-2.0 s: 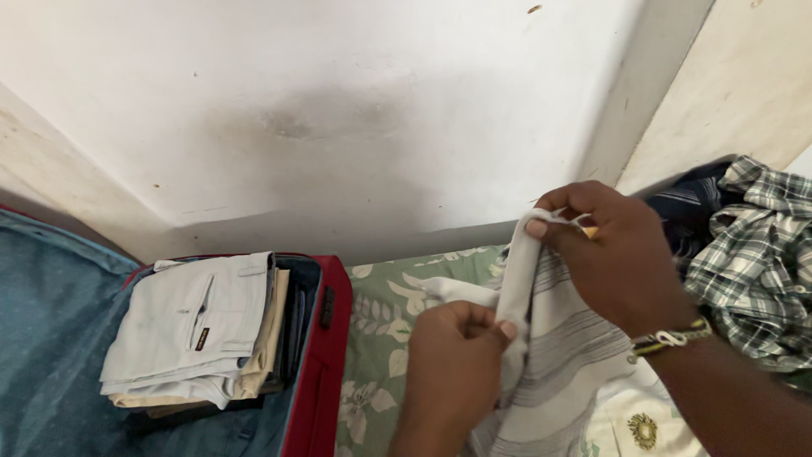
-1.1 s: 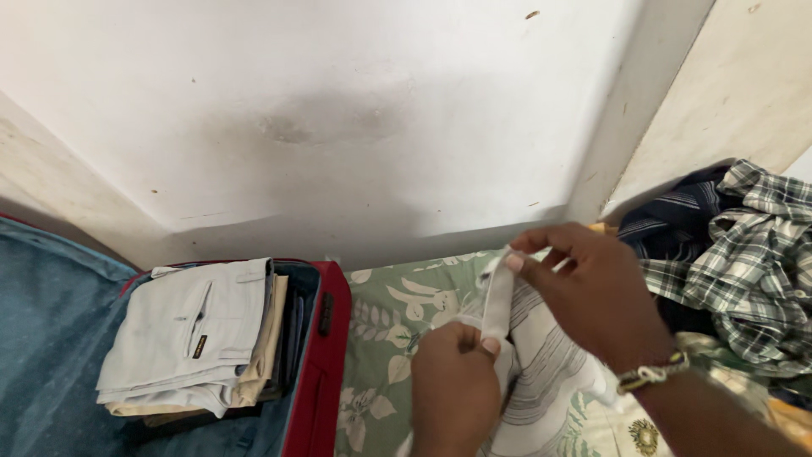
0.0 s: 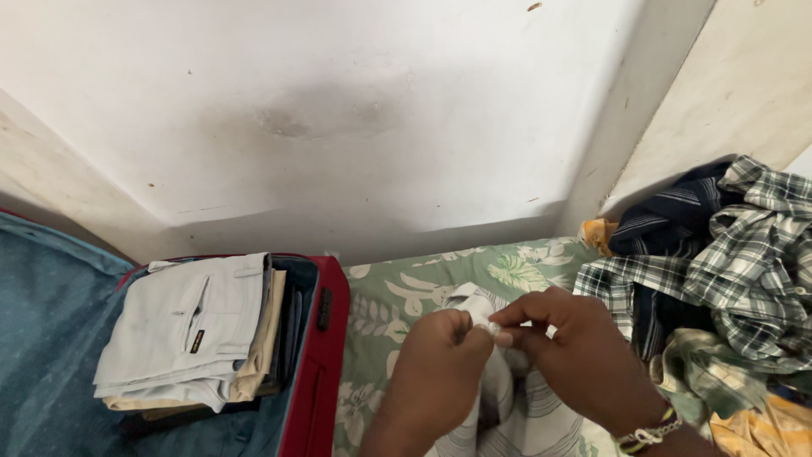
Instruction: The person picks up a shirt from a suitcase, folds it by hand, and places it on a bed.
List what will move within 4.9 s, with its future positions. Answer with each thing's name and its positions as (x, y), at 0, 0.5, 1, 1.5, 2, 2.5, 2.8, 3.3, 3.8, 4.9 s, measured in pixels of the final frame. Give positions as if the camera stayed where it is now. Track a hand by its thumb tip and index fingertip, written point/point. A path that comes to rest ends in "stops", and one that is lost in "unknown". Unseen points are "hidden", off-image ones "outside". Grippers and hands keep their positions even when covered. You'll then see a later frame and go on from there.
white and grey striped shirt: (507, 394) (511, 394) (514, 397) (512, 393) (526, 395) (532, 389) (533, 376) (546, 361) (514, 400) (517, 398)
left hand: (487, 330)/(492, 353) (492, 336)/(476, 361) (487, 346)/(462, 367) (488, 335)/(469, 340) (490, 318)/(473, 327) (497, 325)/(479, 316) (487, 348)/(486, 335) (513, 340)/(512, 342) (486, 324)/(495, 340) (491, 348)/(479, 359)
right hand: (493, 332)/(496, 316) (505, 341)/(500, 322) (495, 352)/(490, 333) (503, 333)/(519, 332) (505, 319)/(511, 313) (500, 313)/(518, 304) (509, 303)/(557, 298) (529, 252)/(553, 254) (481, 321)/(485, 324) (509, 339)/(495, 330)

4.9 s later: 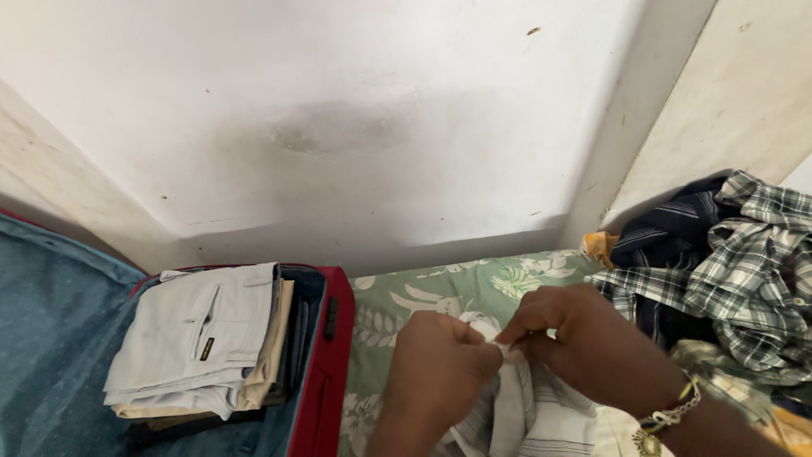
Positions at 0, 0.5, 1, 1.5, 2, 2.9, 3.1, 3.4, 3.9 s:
white and grey striped shirt: (520, 406) (523, 412) (530, 416) (521, 409) (516, 400) (499, 409) stops
left hand: (495, 356)/(483, 368) (498, 350)/(471, 364) (503, 351)/(485, 357) (493, 327)/(477, 337) (484, 379)/(481, 361) (485, 340)/(467, 339) (479, 340)/(464, 333) (477, 344)/(473, 331) (478, 348)/(469, 338)
right hand: (512, 348)/(499, 339) (506, 348)/(495, 336) (509, 344)/(506, 338) (499, 327)/(497, 312) (484, 318)/(489, 302) (474, 340)/(476, 339) (477, 356)/(473, 346) (487, 346)/(485, 336) (490, 359)/(492, 344)

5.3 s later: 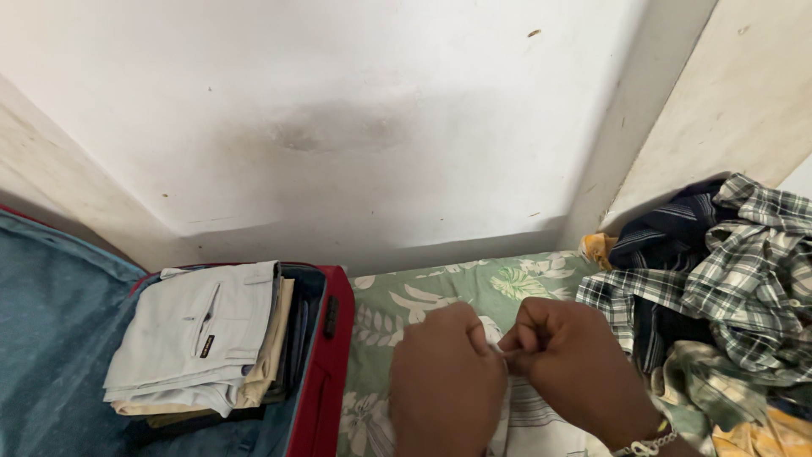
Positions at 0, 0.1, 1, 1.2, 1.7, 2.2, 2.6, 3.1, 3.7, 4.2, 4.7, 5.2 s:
white and grey striped shirt: (520, 409) (520, 407) (515, 409) (512, 417) (523, 424) (526, 416) (514, 401) (512, 392) (504, 412) (509, 414) (512, 415) (501, 424)
left hand: (478, 347)/(474, 350) (482, 346)/(475, 345) (499, 335)/(473, 324) (497, 347)/(477, 332) (488, 376)/(479, 354) (499, 340)/(492, 358) (499, 389)/(500, 368) (487, 361)/(478, 357) (508, 357)/(498, 354) (500, 357)/(490, 357) (503, 379)/(486, 369) (500, 384)/(469, 379)
right hand: (503, 355)/(538, 351) (504, 355)/(539, 352) (510, 342)/(534, 343) (516, 352)/(540, 355) (520, 370)/(557, 365) (520, 344)/(556, 344) (542, 312)/(576, 316) (559, 296)/(582, 304) (504, 358)/(503, 356) (503, 352)/(506, 369) (505, 354)/(521, 371) (512, 400)/(512, 388)

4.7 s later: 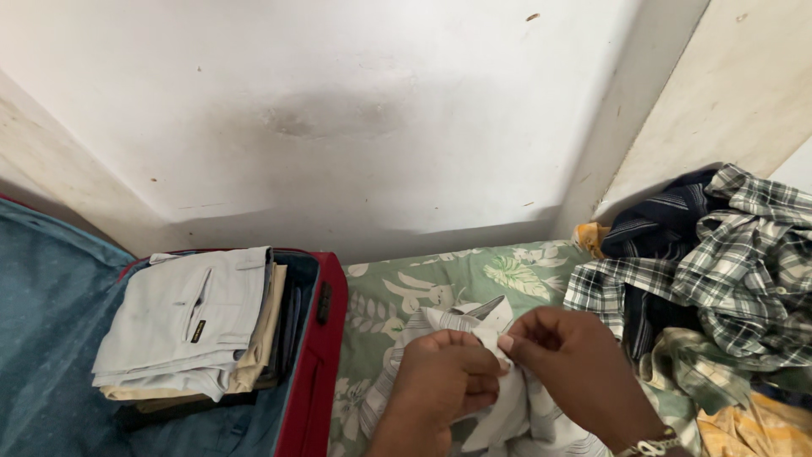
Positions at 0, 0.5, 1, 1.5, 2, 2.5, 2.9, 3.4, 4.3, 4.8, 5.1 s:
white and grey striped shirt: (505, 396) (495, 405) (493, 403) (496, 402) (486, 359) (499, 393) (505, 400) (498, 400) (435, 370) stops
left hand: (497, 361)/(481, 352) (494, 366)/(463, 361) (497, 375)/(469, 344) (505, 363)/(471, 367) (483, 366)/(489, 375) (490, 358)/(495, 379) (496, 355)/(498, 375) (501, 356)/(496, 386) (506, 356)/(488, 368) (509, 352)/(493, 357) (508, 365)/(492, 351)
right hand: (500, 337)/(514, 354) (506, 382)/(505, 370) (501, 390)/(510, 390) (513, 379)/(507, 361) (500, 382)/(493, 355) (502, 369)/(509, 368) (505, 359)/(509, 364) (506, 372)/(510, 367) (519, 368)/(508, 373) (520, 368)/(506, 375) (521, 358)/(518, 376)

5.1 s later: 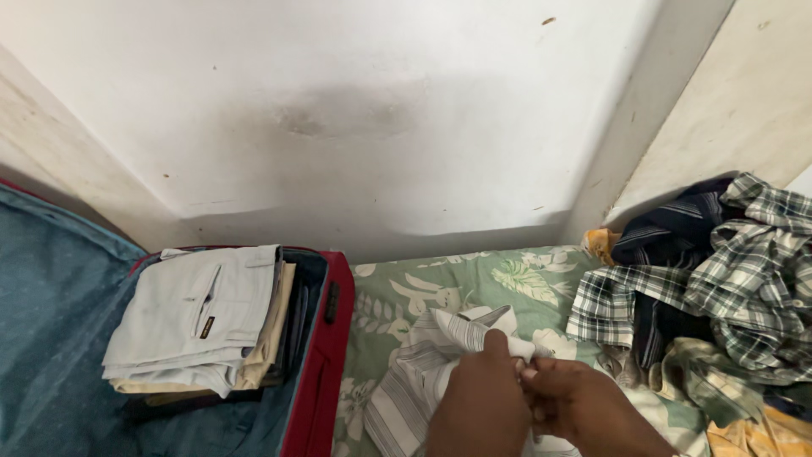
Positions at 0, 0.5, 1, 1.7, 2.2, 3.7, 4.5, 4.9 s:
white and grey striped shirt: (444, 378) (433, 381) (439, 381) (464, 379) (506, 402) (517, 408) (513, 392) (494, 382)
left hand: (516, 373)/(499, 359) (522, 369)/(517, 364) (532, 386)/(524, 364) (593, 435)/(586, 422) (496, 414)/(484, 339) (497, 394)/(496, 368) (401, 368)/(407, 354) (452, 337)/(452, 312)
right hand: (529, 366)/(525, 385) (538, 370)/(522, 382) (556, 358)/(546, 379) (547, 337)/(540, 327) (539, 321)/(523, 334) (527, 379)/(510, 378) (582, 330)/(585, 334) (558, 372)/(542, 330)

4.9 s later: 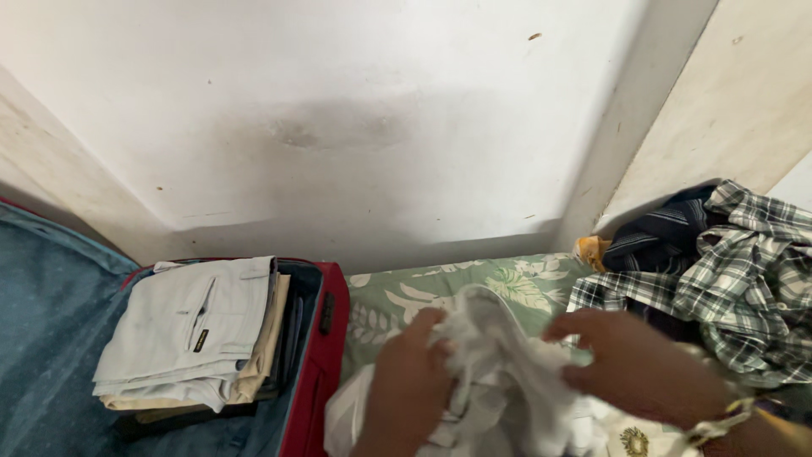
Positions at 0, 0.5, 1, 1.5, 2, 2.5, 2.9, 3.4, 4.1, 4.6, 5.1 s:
white and grey striped shirt: (488, 387) (501, 419) (512, 410) (511, 400) (500, 395) (468, 394) (490, 378) (507, 371) (500, 346) (496, 379) (510, 340)
left hand: (448, 342)/(447, 318) (511, 367)/(507, 311) (510, 412)/(496, 386) (467, 416)/(447, 385) (418, 404)/(409, 371) (397, 309)/(407, 301) (515, 267)/(515, 252) (432, 311)/(429, 289) (476, 239)/(467, 232) (535, 347)/(516, 318) (554, 356)/(512, 254)
right hand: (551, 378)/(536, 336) (511, 373)/(499, 351) (511, 348)/(540, 340) (564, 304)/(584, 306) (591, 288)/(594, 292) (586, 352)/(574, 342) (515, 340)/(529, 327) (558, 283)/(565, 295) (551, 221)/(524, 238) (482, 254)/(474, 262) (512, 201)/(485, 248)

